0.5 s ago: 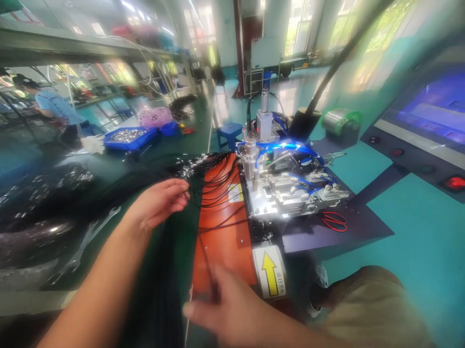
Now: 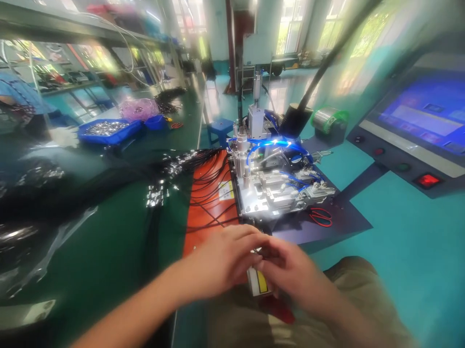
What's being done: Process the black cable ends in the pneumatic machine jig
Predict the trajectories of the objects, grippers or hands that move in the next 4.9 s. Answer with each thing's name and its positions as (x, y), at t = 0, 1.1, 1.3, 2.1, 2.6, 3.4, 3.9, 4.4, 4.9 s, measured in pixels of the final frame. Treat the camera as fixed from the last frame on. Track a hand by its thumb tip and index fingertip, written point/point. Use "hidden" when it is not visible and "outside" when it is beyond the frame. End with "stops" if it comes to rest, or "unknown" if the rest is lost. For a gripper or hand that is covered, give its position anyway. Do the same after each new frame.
black cable with metal connector: (251, 251) (254, 241) (254, 241) (254, 241) (254, 240) (255, 241) (257, 238) (256, 238) (256, 234)
left hand: (252, 251)/(268, 239) (255, 243)/(259, 245) (254, 243)/(257, 244) (252, 244)/(253, 247) (250, 244)/(253, 246) (258, 258)/(254, 255) (254, 252)/(256, 246) (253, 254)/(257, 242) (249, 240)/(255, 236)
right hand: (255, 264)/(253, 255) (267, 242)/(264, 247) (268, 241)/(264, 246) (268, 240)/(263, 245) (267, 239)/(265, 247) (266, 236)/(263, 245) (273, 232)/(276, 244) (271, 232)/(274, 243) (268, 227)/(270, 238)

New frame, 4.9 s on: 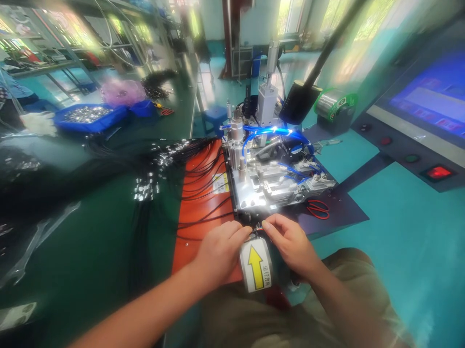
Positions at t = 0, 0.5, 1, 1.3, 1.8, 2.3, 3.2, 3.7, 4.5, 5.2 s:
left hand: (244, 238)/(251, 233) (241, 235)/(252, 229) (241, 234)/(251, 230) (240, 234)/(251, 230) (243, 232)/(251, 231) (245, 233)/(253, 231) (244, 236)/(252, 233) (242, 237)/(252, 232) (241, 237)/(252, 232) (237, 237)/(241, 240)

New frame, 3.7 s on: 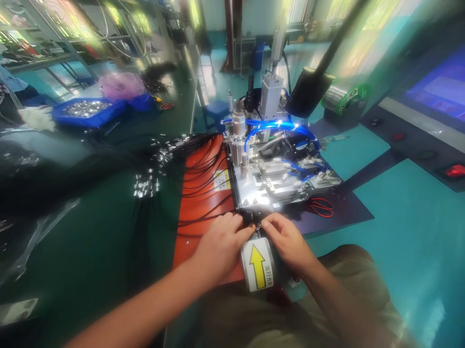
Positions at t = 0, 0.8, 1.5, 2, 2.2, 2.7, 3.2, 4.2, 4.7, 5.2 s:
black cable with metal connector: (253, 226) (252, 225) (248, 228) (236, 221) (207, 221) stops
black cable with metal connector: hidden hidden hidden hidden hidden (137, 209) (134, 214) (261, 246) (261, 243) (258, 241)
left hand: (243, 236)/(254, 231) (242, 237)/(253, 231) (238, 236)/(242, 239) (235, 235)/(240, 234) (187, 204)/(189, 196) (150, 227)/(120, 235) (137, 188)/(125, 200) (257, 249)/(258, 253) (259, 250)/(264, 250) (254, 248)/(257, 250)
right hand: (263, 222)/(264, 231) (266, 223)/(261, 228) (263, 226)/(266, 236) (283, 236)/(280, 243) (247, 288)/(242, 295) (192, 338)/(191, 343) outside/(162, 274) (277, 268)/(272, 243) (272, 245)/(271, 248) (271, 242)/(266, 244)

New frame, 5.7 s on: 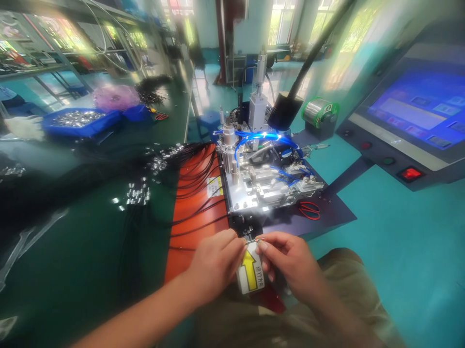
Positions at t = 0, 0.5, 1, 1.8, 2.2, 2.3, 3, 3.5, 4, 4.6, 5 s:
black cable with metal connector: (248, 241) (248, 241) (249, 241) (249, 240) (249, 240) (249, 240) (248, 240) (248, 238) (245, 231) stops
left hand: (243, 248)/(239, 259) (242, 249)/(242, 257) (242, 258)/(242, 262) (235, 257)/(242, 256) (232, 260)/(241, 256) (234, 261)/(242, 255) (239, 259)/(245, 253) (241, 255)/(243, 251) (235, 239)/(243, 238) (230, 239)/(244, 233) (230, 238)/(244, 233)
right hand: (259, 242)/(256, 245) (259, 239)/(256, 243) (257, 239)/(254, 243) (262, 232)/(266, 245) (263, 235)/(266, 247) (262, 236)/(268, 248) (262, 234)/(267, 246) (261, 230)/(265, 242) (259, 225)/(258, 234) (257, 223)/(255, 232) (256, 223)/(255, 232)

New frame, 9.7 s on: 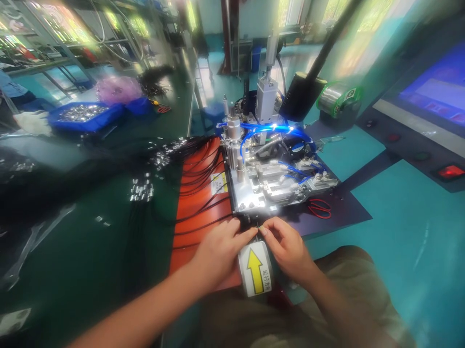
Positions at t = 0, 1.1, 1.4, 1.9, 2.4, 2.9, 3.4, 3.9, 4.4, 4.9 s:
black cable with metal connector: (254, 230) (255, 228) (255, 227) (247, 230) (235, 231) (205, 222) stops
small silver connector: (99, 219) (99, 219) (99, 219) (99, 219) (99, 219) (92, 220) (84, 220) (80, 187) (141, 159) hidden
left hand: (241, 241)/(256, 231) (241, 241)/(255, 232) (238, 241)/(255, 231) (234, 238)/(237, 241) (231, 250)/(239, 243) (150, 205)/(146, 208) (84, 225)/(82, 228) (70, 186)/(77, 190) (139, 152)/(135, 154) (145, 222)/(137, 221)
right hand: (264, 229)/(264, 236) (264, 226)/(260, 228) (264, 224)/(263, 232) (262, 224)/(262, 232) (272, 245)/(268, 250) (229, 329)/(225, 334) outside/(179, 345) outside outside outside

